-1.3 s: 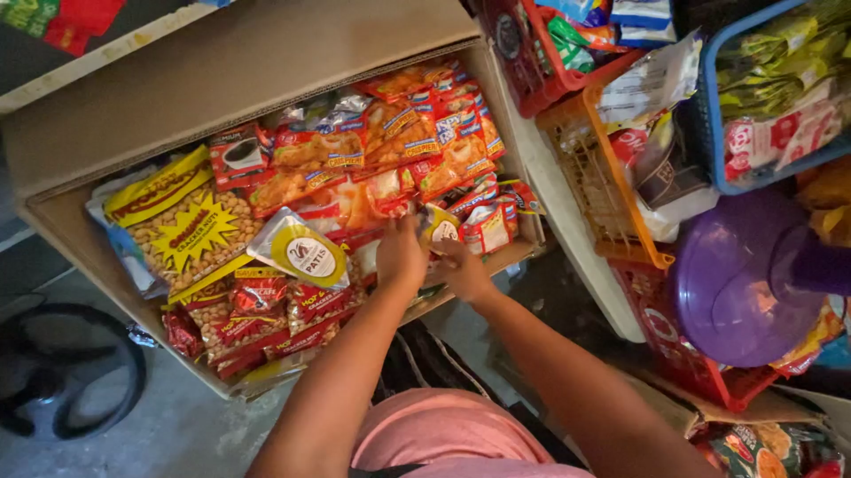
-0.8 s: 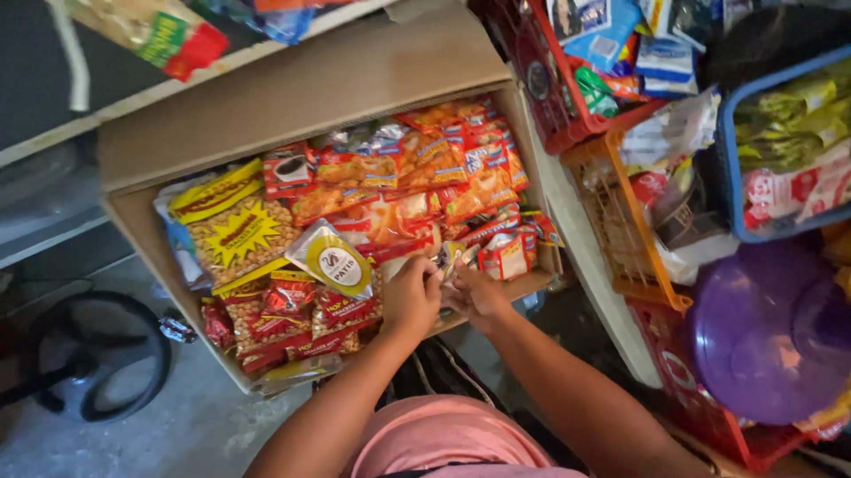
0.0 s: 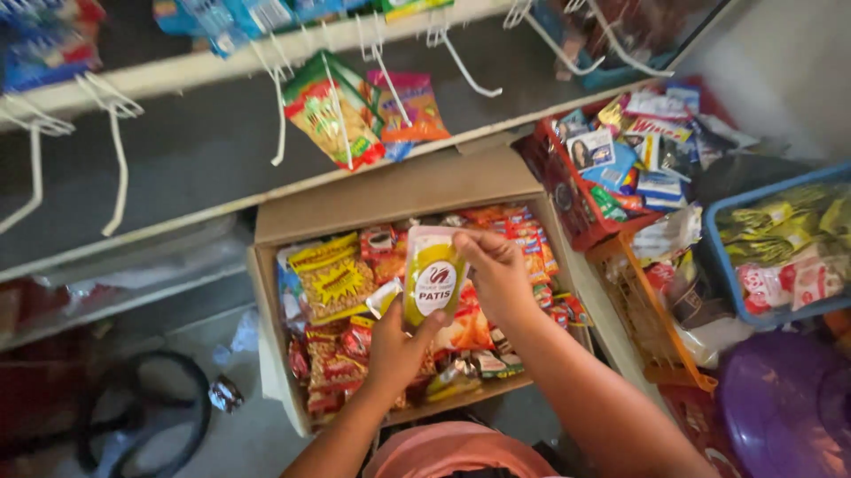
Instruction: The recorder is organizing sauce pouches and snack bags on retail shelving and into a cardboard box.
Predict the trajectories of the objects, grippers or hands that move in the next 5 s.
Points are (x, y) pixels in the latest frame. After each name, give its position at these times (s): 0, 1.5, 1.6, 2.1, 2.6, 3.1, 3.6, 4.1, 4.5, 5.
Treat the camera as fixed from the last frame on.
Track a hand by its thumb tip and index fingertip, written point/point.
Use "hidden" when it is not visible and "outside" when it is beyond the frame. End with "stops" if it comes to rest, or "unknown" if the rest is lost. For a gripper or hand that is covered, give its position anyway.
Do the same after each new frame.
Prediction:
yellow Silver Swan patis pouch: (432, 279) hidden hidden hidden hidden hidden hidden outside outside hidden
right hand: (463, 241)/(452, 237) outside outside outside outside outside outside outside outside outside

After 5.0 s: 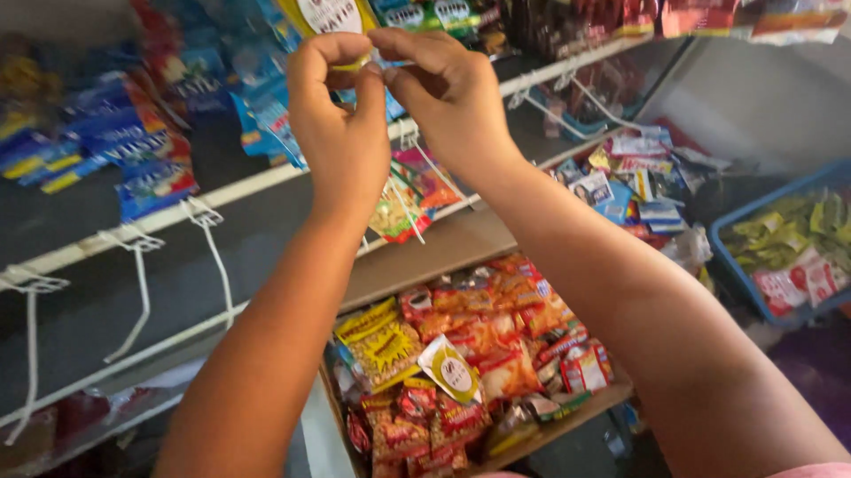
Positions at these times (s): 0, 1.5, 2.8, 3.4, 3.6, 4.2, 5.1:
yellow Silver Swan patis pouch: (452, 370) (443, 353) (497, 298) (572, 150) outside outside outside
left hand: (373, 65)/(361, 51) (452, 382)/(418, 369) (486, 312)/(456, 294) (536, 120)/(534, 50) outside outside outside
right hand: (392, 78)/(375, 36) (467, 376)/(457, 348) (496, 316)/(491, 285) (521, 174)/(534, 82) (559, 50)/outside outside outside

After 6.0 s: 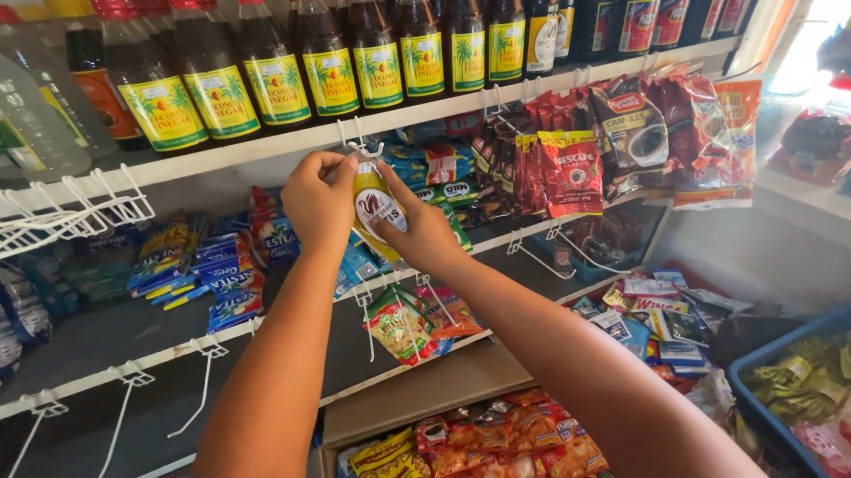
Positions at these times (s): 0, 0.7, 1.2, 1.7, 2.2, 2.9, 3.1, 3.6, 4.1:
yellow Silver Swan patis pouch: (376, 207) (366, 197) (359, 198) (352, 198) (351, 203) hidden hidden hidden hidden
left hand: (351, 159)/(343, 164) (334, 165)/(328, 168) (347, 195)/(330, 198) (365, 235)/(367, 237) (358, 241)/(358, 250) (397, 319)/(392, 323) (441, 395)/(436, 393) outside outside
right hand: (373, 226)/(383, 161) (379, 220)/(380, 163) (386, 231)/(392, 222) (401, 223)/(394, 223) (400, 233)/(406, 239) (461, 301)/(459, 300) (470, 384)/(471, 383) outside outside

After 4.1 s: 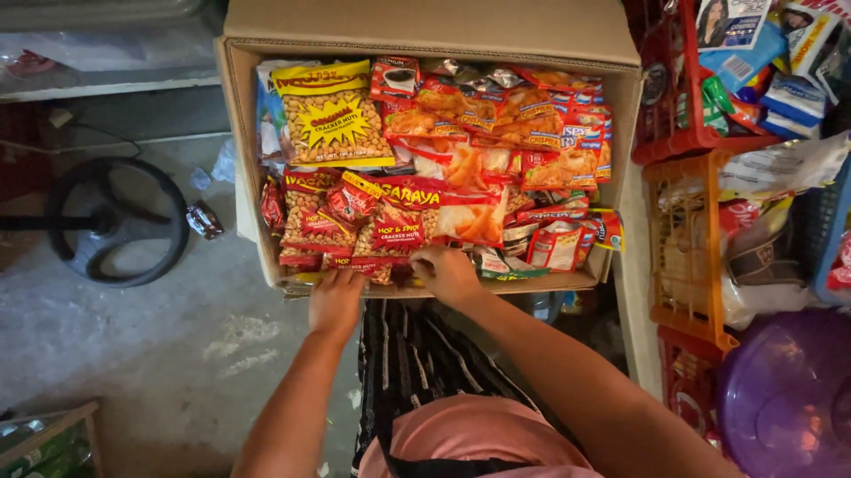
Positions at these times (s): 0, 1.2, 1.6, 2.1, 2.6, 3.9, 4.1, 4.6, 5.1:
yellow Silver Swan patis pouch: (308, 280) (458, 353) hidden hidden hidden hidden hidden hidden hidden
left hand: (355, 289)/(361, 280) (402, 195)/(394, 193) (401, 142)/(391, 135) (519, 318)/(577, 308) outside unknown
right hand: (414, 266)/(412, 260) (457, 201)/(459, 201) (491, 156)/(494, 157) (574, 113)/(446, 124) (573, 224)/(394, 147) unknown

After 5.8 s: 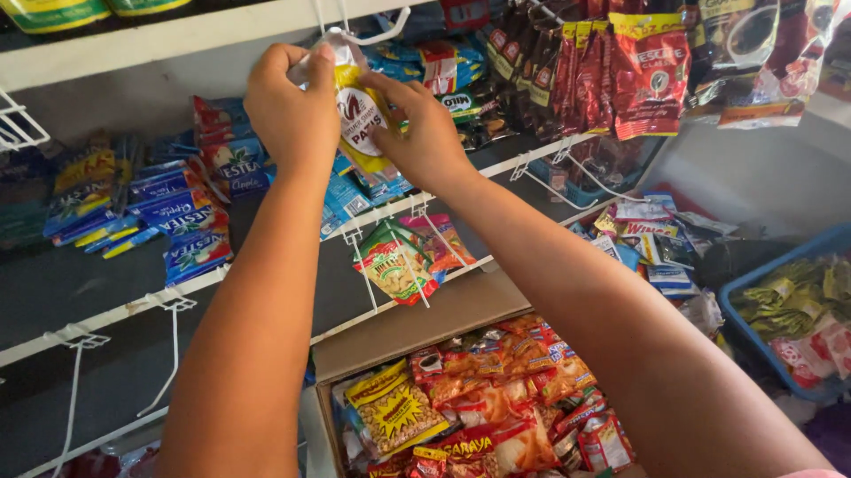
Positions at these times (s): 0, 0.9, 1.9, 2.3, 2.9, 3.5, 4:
yellow Silver Swan patis pouch: outside outside outside outside outside outside (507, 433)
left hand: (323, 47)/(308, 65) (394, 225)/(388, 222) (453, 405)/(432, 371) (429, 368)/(405, 349) (463, 433)/(465, 421) outside (469, 428)/(471, 433)
right hand: (374, 138)/(364, 76) (436, 233)/(431, 195) (478, 421)/(469, 397) (480, 423)/(473, 398) (491, 443)/(487, 423) outside/(517, 477) (541, 406)/(530, 401)

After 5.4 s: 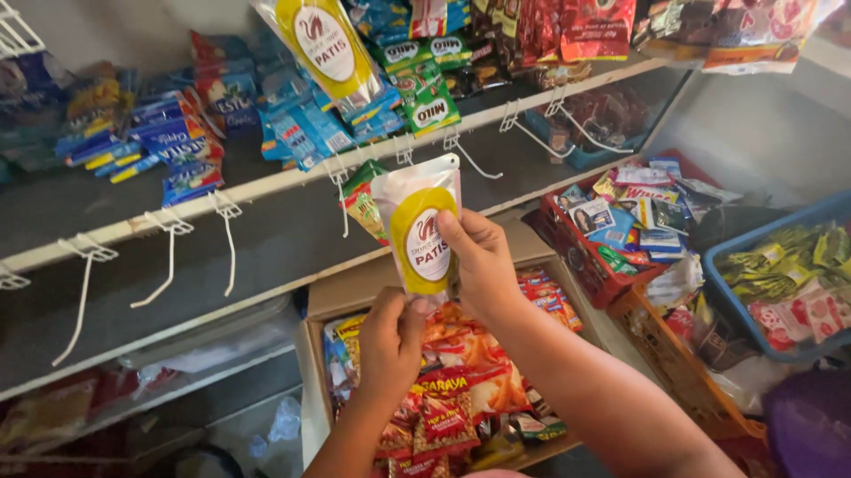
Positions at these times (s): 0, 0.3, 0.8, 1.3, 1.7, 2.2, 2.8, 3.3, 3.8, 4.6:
yellow Silver Swan patis pouch: (423, 235) (394, 196) (355, 82) (361, 60) (359, 65) (336, 71) (332, 65) (307, 53) hidden hidden
left hand: (422, 302)/(420, 299) (399, 270)/(399, 274) outside outside outside outside/(306, 4) outside/(292, 5) (307, 92)/(244, 66) (477, 264)/(474, 257) (505, 441)/(503, 406)
right hand: (447, 215)/(430, 220) (421, 175)/(404, 184) (375, 32)/(365, 38) outside outside (345, 49)/(344, 15) (336, 58)/(332, 11) (371, 137)/(365, 84) (484, 269)/(472, 248) (522, 419)/(519, 414)

